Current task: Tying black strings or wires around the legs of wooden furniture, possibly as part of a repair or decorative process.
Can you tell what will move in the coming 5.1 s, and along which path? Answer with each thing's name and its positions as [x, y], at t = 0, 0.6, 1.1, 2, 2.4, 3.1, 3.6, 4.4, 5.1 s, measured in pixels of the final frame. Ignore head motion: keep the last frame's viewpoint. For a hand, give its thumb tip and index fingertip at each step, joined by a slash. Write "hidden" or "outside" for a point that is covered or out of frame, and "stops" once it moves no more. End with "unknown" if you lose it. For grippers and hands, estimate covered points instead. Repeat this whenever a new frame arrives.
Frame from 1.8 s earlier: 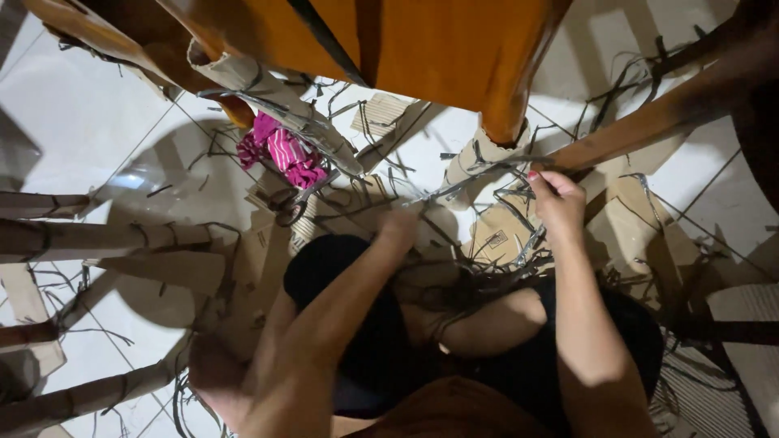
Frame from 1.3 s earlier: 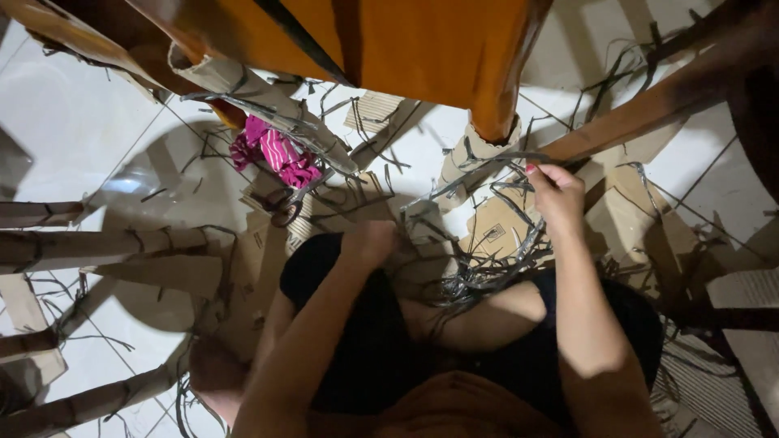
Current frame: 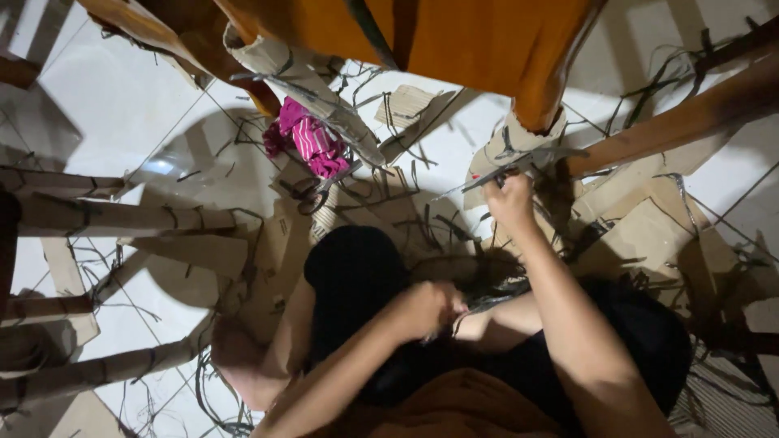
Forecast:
small bunch of black strings: [493, 179] [558, 171] [563, 163] [517, 180] [502, 188] [494, 214] [486, 208] [475, 201] [476, 210]
left hand: [460, 313]/[459, 311] [532, 262]/[514, 225] [507, 283]/[514, 264] [459, 186]/[461, 152] [441, 204]/[443, 181] [484, 221]/[487, 223] [485, 212]/[488, 213] [479, 199]/[473, 193] [473, 205]/[473, 212]
right hand: [492, 189]/[492, 193] [552, 178]/[551, 163] [549, 166]/[559, 151] [506, 198]/[510, 183] [499, 193]/[496, 204] [500, 213]/[495, 211] [491, 210]/[491, 207] [479, 214]/[475, 214] [481, 214]/[475, 211]

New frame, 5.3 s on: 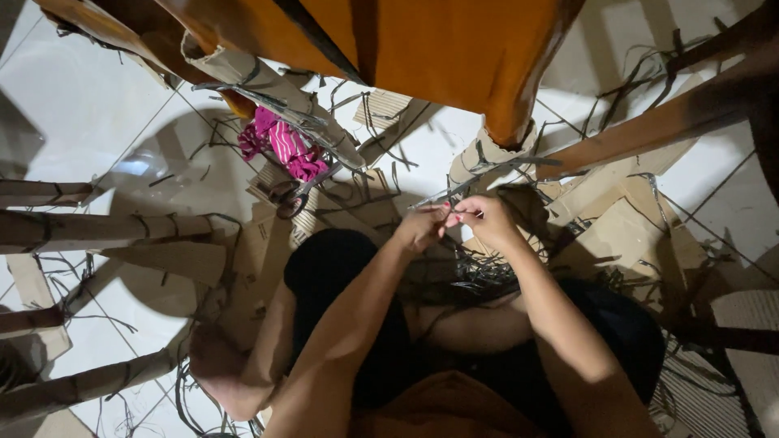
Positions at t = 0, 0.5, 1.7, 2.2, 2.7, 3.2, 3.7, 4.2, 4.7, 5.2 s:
small bunch of black strings: [453, 212] [471, 199] [481, 192] [457, 218] [465, 209] [463, 201] stops
left hand: [448, 204]/[449, 210] [411, 194]/[416, 195] [448, 199]/[453, 195] [460, 204]/[457, 195] [473, 199]/[462, 197] [465, 200]/[458, 201] stops
right hand: [457, 218]/[454, 209] [474, 199]/[471, 197] [489, 198]/[485, 195] [459, 223]/[459, 220] [463, 216]/[472, 214] [460, 210]/[465, 201] [465, 202]/[469, 198] [466, 202]/[468, 194] [462, 204]/[463, 198] [461, 198]/[461, 197]

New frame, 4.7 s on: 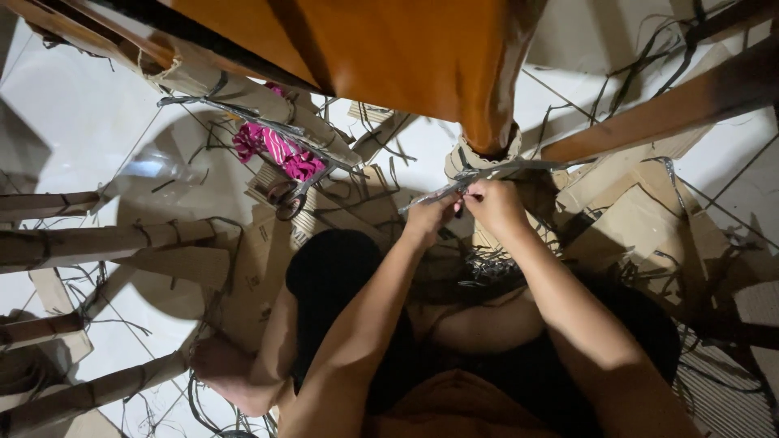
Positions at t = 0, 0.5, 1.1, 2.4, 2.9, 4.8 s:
small bunch of black strings: [465, 192] [463, 194] [466, 194] [464, 196] [482, 194] [441, 226]
left hand: [461, 193]/[454, 197] [467, 193]/[458, 200] [468, 200]/[460, 197] [470, 204]/[458, 202] [440, 199]/[444, 194] unknown
right hand: [465, 199]/[466, 192] [463, 194]/[463, 191] [468, 199]/[469, 189] [462, 198]/[465, 188] [483, 197]/[478, 190] [435, 231]/[433, 217]

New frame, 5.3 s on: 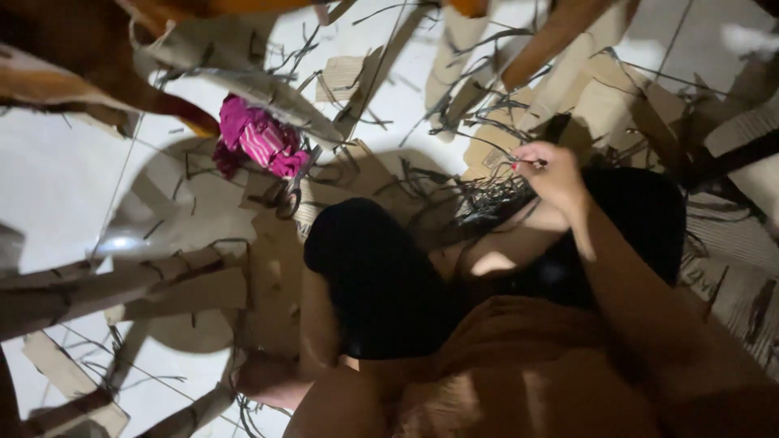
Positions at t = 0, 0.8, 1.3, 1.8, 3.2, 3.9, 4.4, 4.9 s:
wooden side table with drawer: [316, 18] [316, 18] outside outside outside outside outside outside
small bunch of black strings: [523, 162] [457, 133] hidden hidden hidden hidden hidden hidden
right hand: [513, 165]/[510, 150] [449, 125]/[448, 115] [428, 152]/[423, 125] [412, 174]/[407, 156] outside outside outside outside

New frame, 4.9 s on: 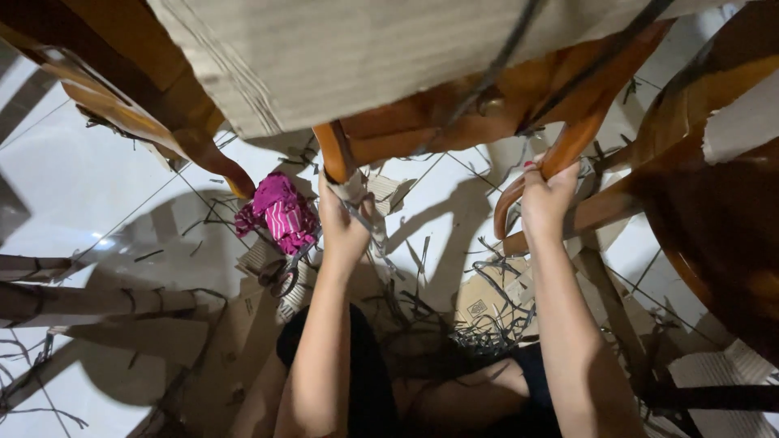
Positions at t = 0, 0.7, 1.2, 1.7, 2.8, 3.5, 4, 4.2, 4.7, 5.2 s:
wooden side table with drawer: [438, 85] [431, 98] [419, 163] stops
small bunch of black strings: hidden hidden [482, 290] [416, 297] [512, 273] [489, 275] [468, 274] [464, 273] [342, 261] [356, 254]
left hand: [369, 199]/[345, 161] [328, 174]/[294, 128] [377, 287]/[351, 249] [409, 315]/[408, 296] [419, 326]/[420, 320] [407, 317]/[406, 314] [416, 343]/[408, 316] [412, 345]/[413, 335] [390, 332]/[389, 322] [391, 337]/[397, 325]
right hand: [526, 167]/[549, 148] [498, 196]/[536, 179] [471, 283]/[476, 275] [417, 301]/[416, 297] [531, 278]/[539, 275] [503, 289]/[505, 281] [475, 291]/[477, 285] [468, 289]/[470, 280] [355, 275]/[358, 278] [350, 256]/[363, 259]

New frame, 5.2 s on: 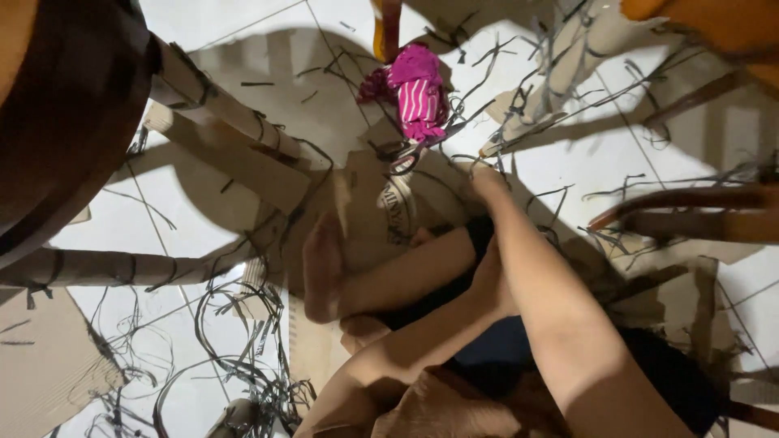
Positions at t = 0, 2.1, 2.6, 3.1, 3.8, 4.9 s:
flat piece of cardboard: hidden [685, 222] [680, 233] [700, 233] [739, 206] [746, 185]
small bunch of black strings: [469, 164] [716, 239] [710, 271] [743, 252] [744, 234] [725, 217]
right hand: [466, 164]/[470, 172] [694, 228]/[692, 240] [684, 266]/[690, 295] [704, 244]/[708, 267] [717, 222]/[716, 239] [710, 211]/outside

